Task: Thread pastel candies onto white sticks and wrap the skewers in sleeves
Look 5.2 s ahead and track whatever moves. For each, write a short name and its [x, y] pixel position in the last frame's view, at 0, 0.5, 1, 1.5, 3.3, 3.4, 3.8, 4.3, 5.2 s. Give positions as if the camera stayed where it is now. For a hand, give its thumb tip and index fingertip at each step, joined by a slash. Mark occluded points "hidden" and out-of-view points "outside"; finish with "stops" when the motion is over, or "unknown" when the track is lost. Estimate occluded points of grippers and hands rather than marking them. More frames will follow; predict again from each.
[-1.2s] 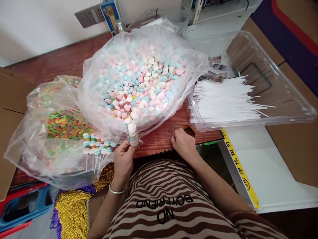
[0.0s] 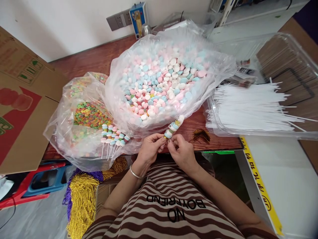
wrapped candy skewer: [173, 127] [163, 123] [176, 129] [169, 123] [124, 171] [124, 194] [111, 191] hidden hidden
gold twist tie: [165, 138] [163, 139] [166, 138] [165, 137] [129, 187] [126, 190] [118, 201] hidden hidden
left hand: [168, 138]/[166, 139] [165, 135]/[160, 139] [167, 139]/[169, 137] [163, 136]/[167, 138] [77, 177]/[131, 146] [63, 218]/[135, 172] [97, 184]/[117, 171] [107, 191]/[109, 192] [153, 143]/[154, 139]
right hand: [169, 141]/[170, 144] [165, 142]/[165, 137] [168, 140]/[171, 143] [164, 140]/[165, 137] [138, 176]/[140, 181] [131, 171]/[134, 173] [119, 195]/[115, 202] [130, 182]/[131, 182] [214, 68]/[219, 62]

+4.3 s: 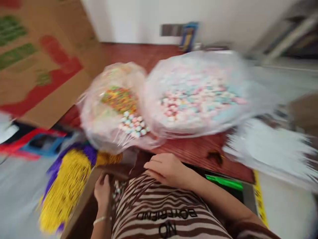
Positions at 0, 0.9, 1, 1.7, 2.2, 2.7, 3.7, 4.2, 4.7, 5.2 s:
clear printed candy sleeve: hidden hidden hidden [193, 135] [174, 142] [175, 140] stops
left hand: [110, 171]/[110, 173] [175, 143]/[177, 141] [172, 142]/[174, 139] [200, 133]/[196, 129] [181, 139]/[176, 134] [179, 137]/[177, 135] [180, 133]/[175, 136] [183, 137]/[176, 137] [176, 133]/[171, 133] [179, 136]/[171, 135]
right hand: [148, 170]/[147, 171] [252, 99]/[258, 95] [256, 96]/[261, 93] [201, 144]/[200, 141] [185, 143]/[185, 148] [185, 141]/[186, 144] [185, 140]/[185, 149] [190, 139]/[188, 143] [192, 144]/[188, 145] [186, 146]/[185, 139]

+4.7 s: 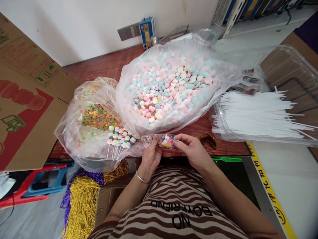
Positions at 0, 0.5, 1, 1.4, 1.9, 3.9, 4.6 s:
clear printed candy sleeve: [158, 141] [160, 142] [161, 141] [151, 141] [88, 167] [128, 143] [135, 138]
left hand: [157, 135]/[155, 135] [159, 137]/[154, 138] [161, 137]/[160, 138] [149, 133]/[150, 139] [77, 162]/[88, 168] [127, 139]/[127, 136] [136, 132]/[135, 130]
right hand: [172, 141]/[170, 143] [169, 145]/[168, 137] [174, 142]/[170, 142] [173, 137]/[168, 132] [136, 153]/[133, 155] [175, 156]/[174, 159] [170, 149]/[172, 159]

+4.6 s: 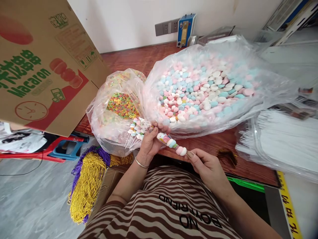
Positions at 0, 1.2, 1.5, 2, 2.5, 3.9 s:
clear printed candy sleeve: [156, 132] [160, 127] [160, 125] [160, 128] [163, 128] [178, 126]
pastel candy skewer: [172, 144] [164, 132] [164, 130] [164, 132] [165, 130] [179, 129]
left hand: [159, 127]/[156, 125] [164, 122]/[174, 133] [153, 118]/[159, 113] [160, 113]/[161, 115] [167, 114]/[170, 112] [188, 143]/[187, 140]
right hand: [188, 153]/[188, 162] [177, 152]/[174, 153] [179, 149]/[175, 155] [180, 153]/[174, 148] [176, 147]/[175, 154] [186, 146]/[182, 153]

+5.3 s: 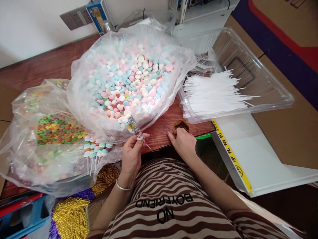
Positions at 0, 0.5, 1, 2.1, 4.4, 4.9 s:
clear printed candy sleeve: [134, 127] [133, 126] [153, 129] [149, 124] hidden hidden
pastel candy skewer: [135, 129] [133, 128] [152, 130] [148, 126] hidden hidden
gold twist tie: hidden [171, 127] [143, 140] [144, 139] hidden hidden
left hand: [143, 138]/[142, 136] [135, 138]/[136, 137] [142, 142]/[145, 138] [144, 139]/[146, 139] unknown
right hand: [171, 133]/[175, 135] [170, 136]/[169, 138] [142, 142]/[148, 146] [147, 141]/[143, 141] [104, 200]/[108, 195] [184, 60]/[188, 53]

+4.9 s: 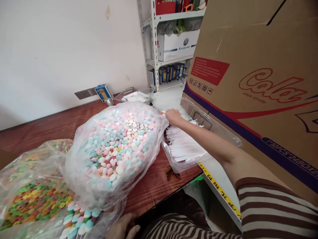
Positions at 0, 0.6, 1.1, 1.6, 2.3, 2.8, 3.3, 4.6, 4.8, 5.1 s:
clear printed candy sleeve: [162, 113] [164, 111] [143, 145] [112, 200] [114, 210] [112, 214] [112, 213] [113, 214] [107, 218] [95, 226]
right hand: [162, 119]/[163, 114] [161, 109]/[167, 111] [138, 146]/[143, 144] [116, 200]/[123, 196] [119, 207]/[129, 210] [118, 210]/[123, 202] [123, 209]/[118, 200] [120, 203]/[120, 209] [117, 206]/[112, 210] [114, 213]/[109, 215]

